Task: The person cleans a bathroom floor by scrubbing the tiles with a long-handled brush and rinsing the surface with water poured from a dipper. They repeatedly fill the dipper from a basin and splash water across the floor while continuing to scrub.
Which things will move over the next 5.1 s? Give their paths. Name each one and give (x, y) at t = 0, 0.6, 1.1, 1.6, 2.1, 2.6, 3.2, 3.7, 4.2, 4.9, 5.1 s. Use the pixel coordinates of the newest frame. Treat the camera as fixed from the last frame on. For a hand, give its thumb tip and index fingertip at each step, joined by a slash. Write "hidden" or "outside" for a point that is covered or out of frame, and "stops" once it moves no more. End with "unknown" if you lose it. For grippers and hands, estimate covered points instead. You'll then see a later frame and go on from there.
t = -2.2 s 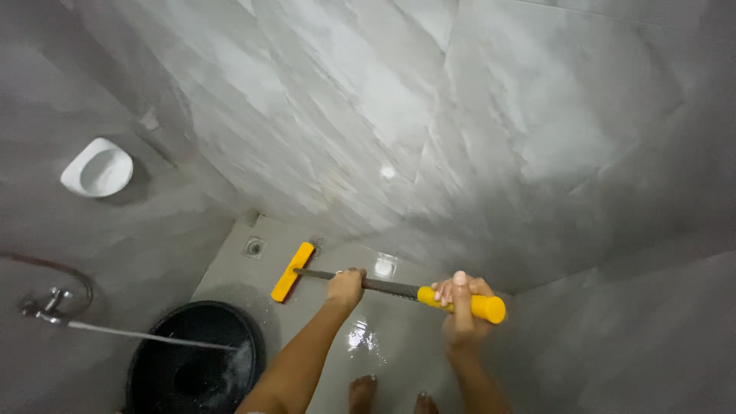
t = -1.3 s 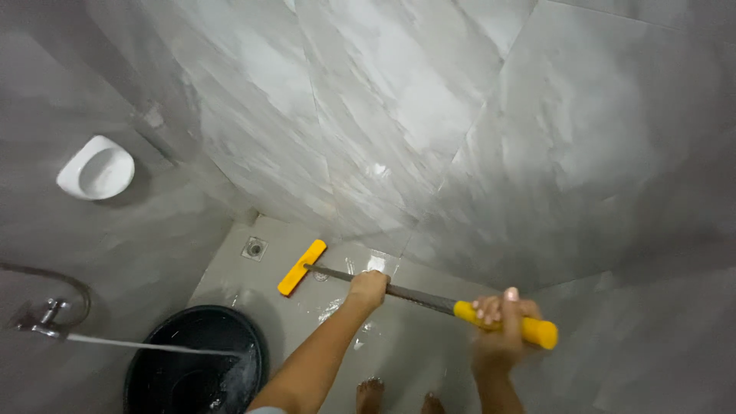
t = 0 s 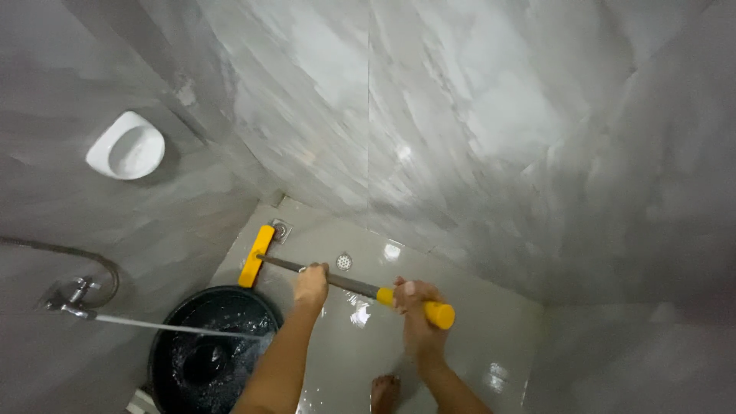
yellow long-handled scrub brush: (339, 282) (451, 313) (381, 280) (355, 270) (350, 271) (338, 272) (449, 299) outside (535, 378) (658, 377) (667, 377)
left hand: (322, 273)/(325, 273) (431, 312)/(431, 307) (360, 279)/(362, 276) (335, 267)/(341, 266) (331, 267)/(336, 265) (321, 266)/(327, 265) (414, 291)/(417, 286) (605, 410)/(612, 404) (490, 349)/(483, 348) (577, 352)/(585, 338) (595, 357)/(611, 346)
right hand: (411, 293)/(412, 298) (625, 297)/(620, 326) (485, 272)/(480, 292) (438, 258)/(436, 274) (422, 267)/(426, 282) (407, 281)/(405, 292) (642, 300)/(629, 321) outside outside outside outside

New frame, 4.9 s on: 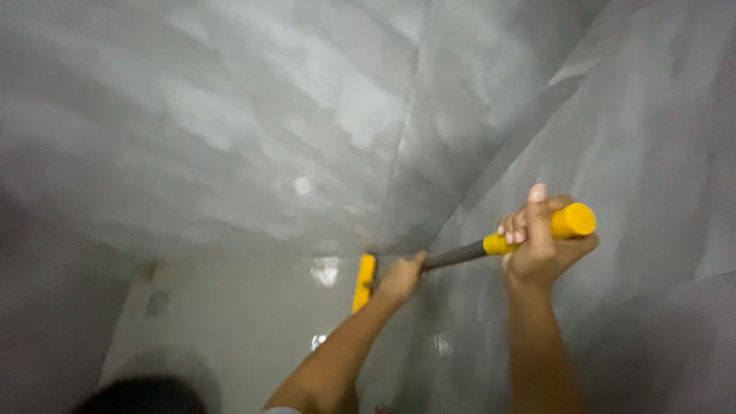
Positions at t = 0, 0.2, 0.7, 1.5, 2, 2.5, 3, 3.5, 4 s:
yellow long-handled scrub brush: (439, 261) (448, 257) (341, 268) (324, 284) (331, 324) (354, 339) (308, 391) outside (223, 409)
left hand: (418, 272)/(420, 258) (432, 268)/(439, 253) (328, 281)/(334, 272) (309, 292)/(310, 284) (319, 322)/(313, 312) (342, 339)/(340, 328) (300, 371)/(301, 366) (311, 394)/(305, 406) (237, 379)/(231, 374)
right hand: (536, 193)/(539, 209) (537, 190)/(539, 208) (419, 234)/(417, 244) (377, 260)/(373, 269) (367, 324)/(371, 335) (434, 300)/(434, 324) (360, 393)/(368, 410) outside outside

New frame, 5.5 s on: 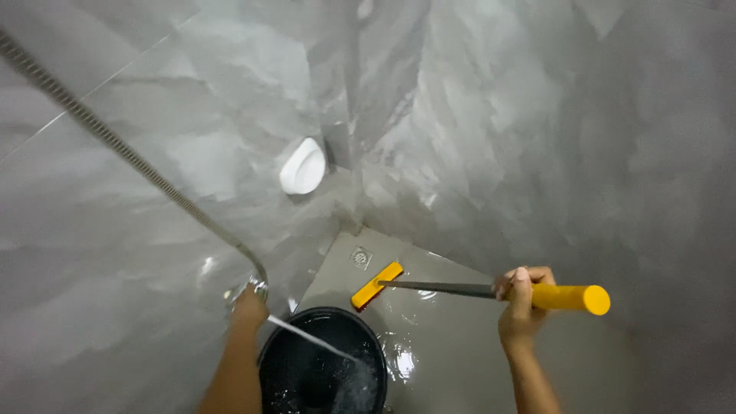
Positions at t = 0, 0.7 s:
yellow long-handled scrub brush: (466, 290) (484, 319)
left hand: (266, 294)/(256, 282) (251, 296)/(240, 294)
right hand: (522, 273)/(523, 280) (550, 322)/(551, 327)

